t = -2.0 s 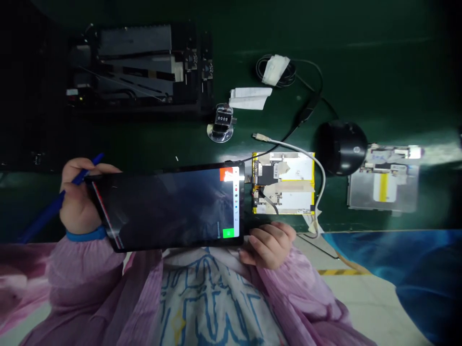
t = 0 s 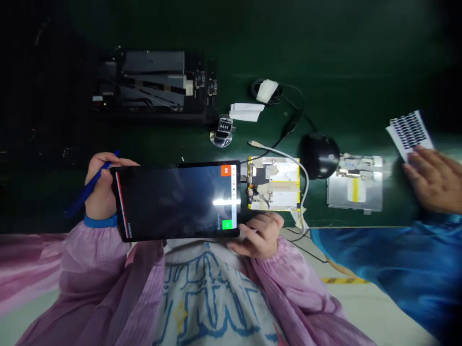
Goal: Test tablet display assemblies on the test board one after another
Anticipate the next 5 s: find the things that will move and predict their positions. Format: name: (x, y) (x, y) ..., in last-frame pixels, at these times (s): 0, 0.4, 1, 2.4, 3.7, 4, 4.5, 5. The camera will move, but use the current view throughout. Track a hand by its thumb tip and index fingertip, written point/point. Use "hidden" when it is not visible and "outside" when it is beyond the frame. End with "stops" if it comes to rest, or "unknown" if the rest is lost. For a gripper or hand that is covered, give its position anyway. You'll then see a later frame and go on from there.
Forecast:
black tablet display assembly: (178, 202) (176, 205) (174, 205) (172, 209) (177, 211) (175, 216) stops
blue pen: (90, 186) (84, 190) (82, 195) (90, 196) hidden (146, 266) (176, 231) (156, 238)
left hand: (102, 169)/(116, 162) (99, 171)/(113, 163) (98, 174)/(111, 165) (114, 184)/(107, 170) unknown
right hand: (235, 242)/(242, 224) (266, 181)/(277, 160) (261, 190)/(249, 182) (262, 194)/(256, 187) (211, 210)/(200, 195) (202, 267)/(196, 249) (220, 140)/(218, 147) (214, 206)/(210, 206)

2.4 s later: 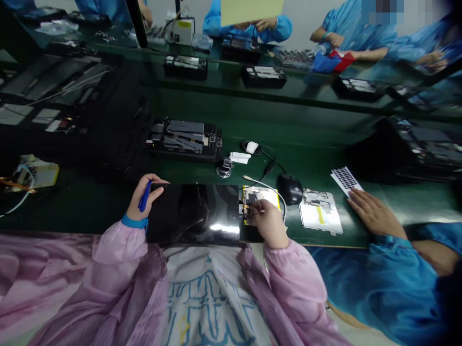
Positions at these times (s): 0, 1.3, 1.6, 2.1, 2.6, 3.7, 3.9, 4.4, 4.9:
black tablet display assembly: (195, 213) (198, 215) (202, 211) (202, 211) (202, 211) (192, 222) (190, 217) (229, 114) hidden
blue pen: (146, 195) hidden (185, 238) (197, 228) (189, 225) (225, 201) (235, 200) (302, 100) hidden
right hand: (258, 211)/(254, 206) (223, 218)/(214, 207) (222, 242)/(215, 236) (229, 171)/(227, 176) (227, 209)/(224, 210) (237, 209)/(239, 218) (225, 216)/(230, 208) (261, 114)/(274, 125) unknown

